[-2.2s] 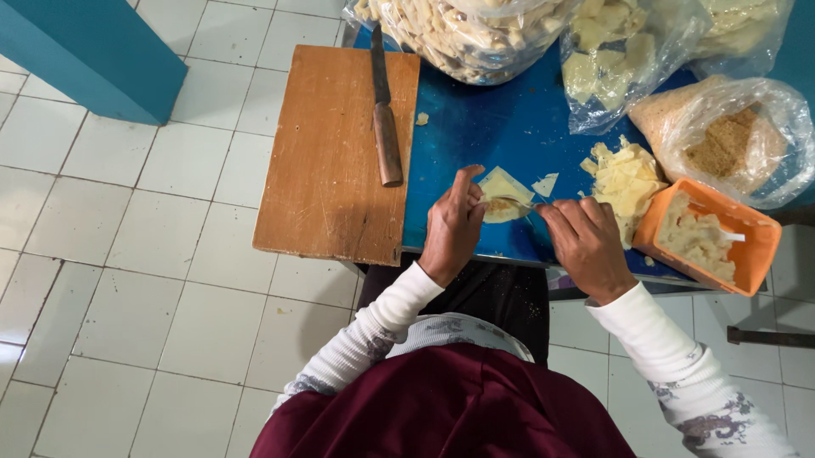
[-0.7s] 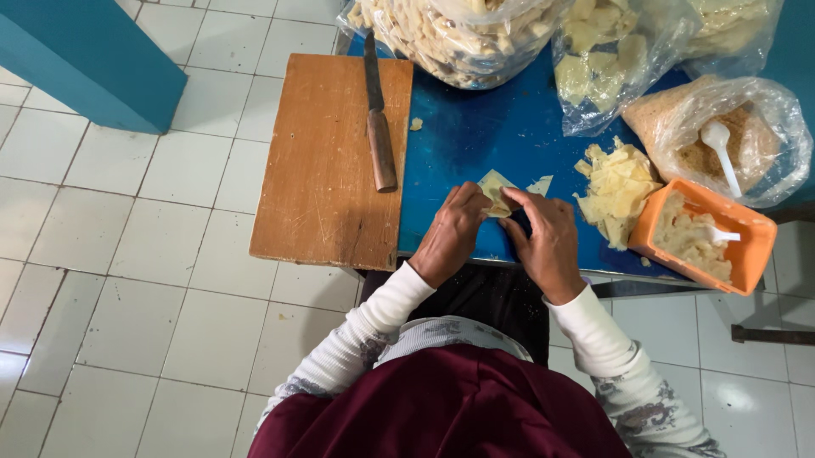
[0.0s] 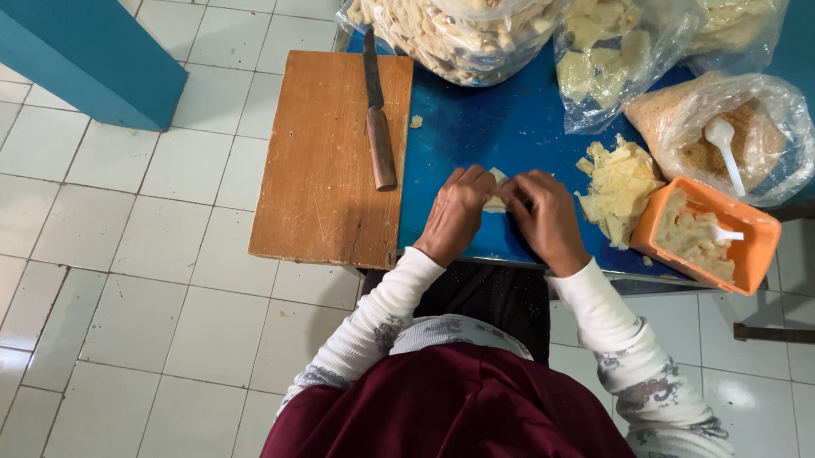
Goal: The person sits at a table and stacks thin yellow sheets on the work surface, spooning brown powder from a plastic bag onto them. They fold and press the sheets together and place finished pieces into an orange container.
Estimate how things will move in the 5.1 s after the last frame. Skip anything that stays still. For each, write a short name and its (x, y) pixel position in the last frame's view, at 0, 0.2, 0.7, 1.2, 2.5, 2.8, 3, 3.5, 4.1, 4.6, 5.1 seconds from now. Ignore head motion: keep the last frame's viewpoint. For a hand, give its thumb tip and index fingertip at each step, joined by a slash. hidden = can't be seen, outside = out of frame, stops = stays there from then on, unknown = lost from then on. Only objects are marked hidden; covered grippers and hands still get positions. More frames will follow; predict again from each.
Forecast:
white plastic spoon: (727, 151) (727, 151) (727, 151) (727, 151) (727, 151) (727, 151) (727, 151) (719, 144) (727, 156) (729, 170) (677, 177)
thin yellow pastry wrapper: (497, 198) (497, 202) (494, 201) (488, 193) outside hidden hidden hidden hidden hidden hidden
thin yellow pastry wrapper: hidden hidden hidden hidden (499, 193) (499, 193) (499, 193) (499, 193) (517, 191) (500, 210) (494, 212)
left hand: (482, 194)/(490, 190) (490, 212)/(488, 197) (492, 199)/(486, 194) (469, 189)/(474, 181) (463, 195)/(463, 189) (463, 191)/(469, 184) (469, 190)/(464, 180) (470, 189)/(466, 182) (507, 179)/(506, 178) (476, 207)/(472, 196) (464, 215)/(461, 190)
right hand: (503, 199)/(503, 190) (500, 206)/(500, 196) (499, 198)/(500, 192) (498, 199)/(498, 189) (643, 16)/outside outside (770, 46)/(757, 60) (732, 154)/(744, 161) (761, 172)/(755, 165) (768, 186)/(761, 180) (710, 198)/(703, 182)

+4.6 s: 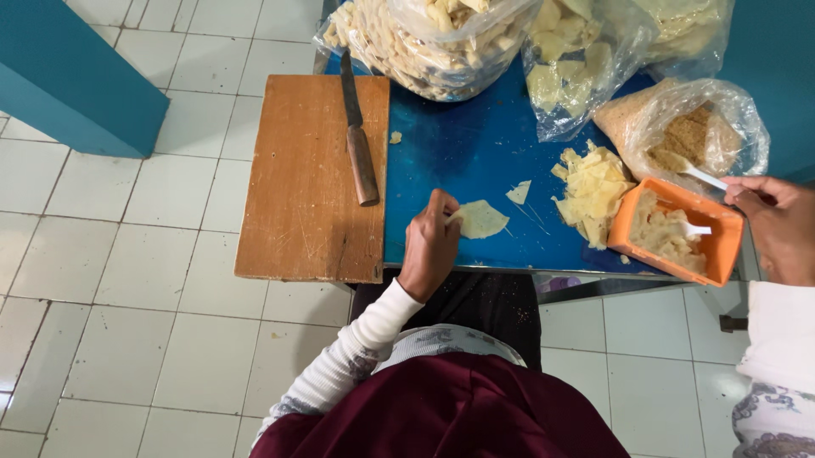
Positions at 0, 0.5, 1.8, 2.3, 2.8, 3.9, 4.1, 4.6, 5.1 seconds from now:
white plastic spoon: (694, 170) (645, 179) hidden (684, 162) stops
thin yellow pastry wrapper: (480, 220) (474, 222) (472, 224) (473, 223) (466, 223) (464, 220) (465, 219) (464, 216) (456, 210)
left hand: (456, 219)/(451, 209) (445, 227)/(440, 203) (458, 229)/(455, 199) (467, 246)/(459, 210) (469, 248)/(463, 225) (458, 228)/(454, 226) (455, 225)/(453, 224) (450, 217)/(449, 214) (451, 214)/(442, 208)
right hand: (732, 184)/(725, 178) (677, 198)/(670, 183) unknown

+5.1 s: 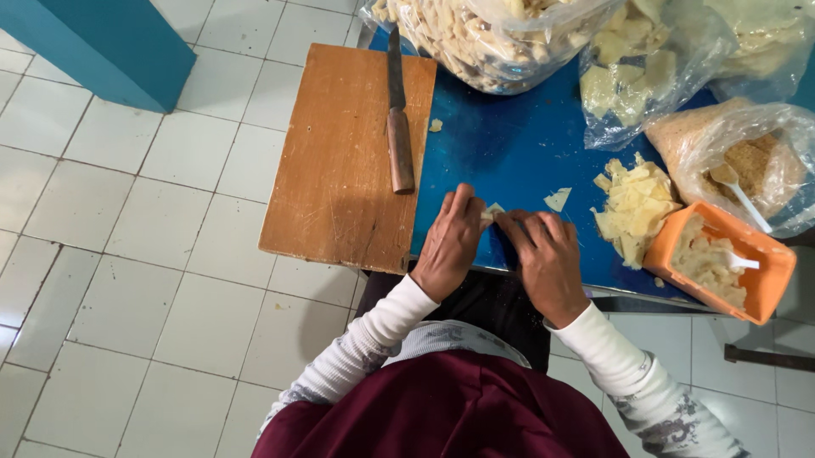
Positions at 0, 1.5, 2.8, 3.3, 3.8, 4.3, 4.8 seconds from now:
thin yellow pastry wrapper: (492, 215) (542, 201) (548, 240) (545, 243) (522, 227) hidden hidden
left hand: (487, 219)/(479, 212) (523, 241)/(511, 188) (540, 240)/(542, 231) (535, 243)/(537, 233) (518, 237)/(513, 212) (526, 270)/(511, 199) (556, 231)/(565, 209)
right hand: (518, 239)/(500, 211) (566, 202)/(551, 192) (593, 278)/(605, 251) (549, 257)/(566, 240) (541, 237)/(552, 232) outside (623, 120)/(624, 121)

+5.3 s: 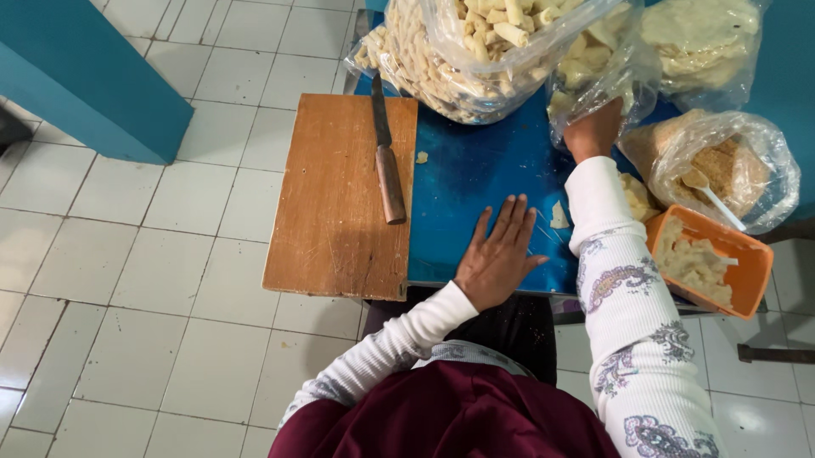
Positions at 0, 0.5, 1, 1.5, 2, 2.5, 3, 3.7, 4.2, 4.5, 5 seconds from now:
stack of yellow pastry sheets: hidden (602, 124) (496, 231) (475, 249) (467, 252) (473, 245) (477, 244) (459, 253) (480, 242) (492, 249) (508, 250)
single yellow pastry sheet: hidden hidden hidden (534, 194) (499, 209) (508, 210) stops
clear plastic bag of pastry pieces: (599, 70) (601, 76) (600, 91) stops
left hand: (545, 259)/(530, 208) (506, 199)/(523, 183) (465, 214)/(505, 201) (468, 249)/(477, 213) (462, 253)/(464, 218) (463, 242)/(469, 206) (452, 226)/(483, 201) (431, 231)/(459, 202) (442, 217)/(487, 191) (461, 231)/(491, 201) (514, 260)/(500, 244)
right hand: (551, 77)/(588, 52) (599, 131)/(612, 101) (535, 212)/(534, 189) (540, 186)/(542, 173) (514, 199)/(519, 188) (521, 225)/(523, 210) (486, 261)/(493, 241) (512, 226)/(509, 220) (480, 263)/(488, 242) (504, 253)/(497, 251) (522, 253)/(514, 236)

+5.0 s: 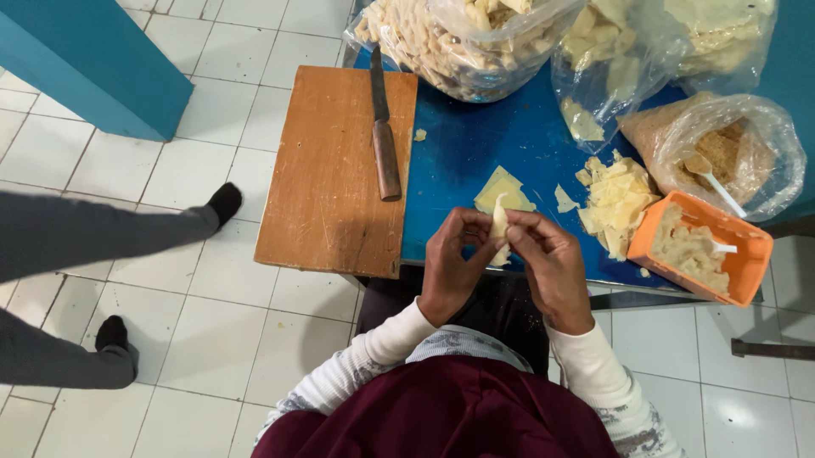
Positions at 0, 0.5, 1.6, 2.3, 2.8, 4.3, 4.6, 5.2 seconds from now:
stack of yellow pastry sheets: (499, 229) (495, 224) (453, 233) (460, 236) (474, 239) (505, 201) stops
left hand: (505, 238)/(491, 221) (500, 241)/(490, 230) (459, 227)/(442, 210) (462, 228)/(455, 217) (472, 231)/(466, 217) (508, 246)/(502, 216) (510, 245)/(503, 216) (504, 245)/(495, 210)
right hand: (513, 232)/(507, 215) (501, 238)/(502, 208) (511, 218)/(498, 213) (508, 196)/(513, 188) (516, 199)/(522, 173) (634, 268)/(658, 258) (637, 263)/(658, 262) (561, 222)/(537, 201)

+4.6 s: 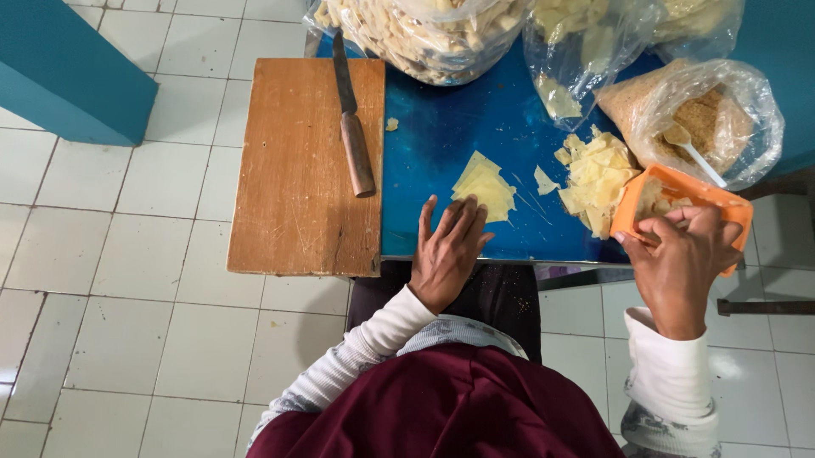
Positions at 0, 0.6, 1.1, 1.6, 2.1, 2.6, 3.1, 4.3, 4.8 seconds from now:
right hand: (619, 242)/(640, 240) (540, 209)/(513, 189) (535, 191)/(495, 170) (525, 185)/(481, 165) (526, 177)/(484, 154) (517, 175)/(473, 152) (526, 196)/(482, 176) (724, 207)/(730, 190) (734, 169)/(733, 171)

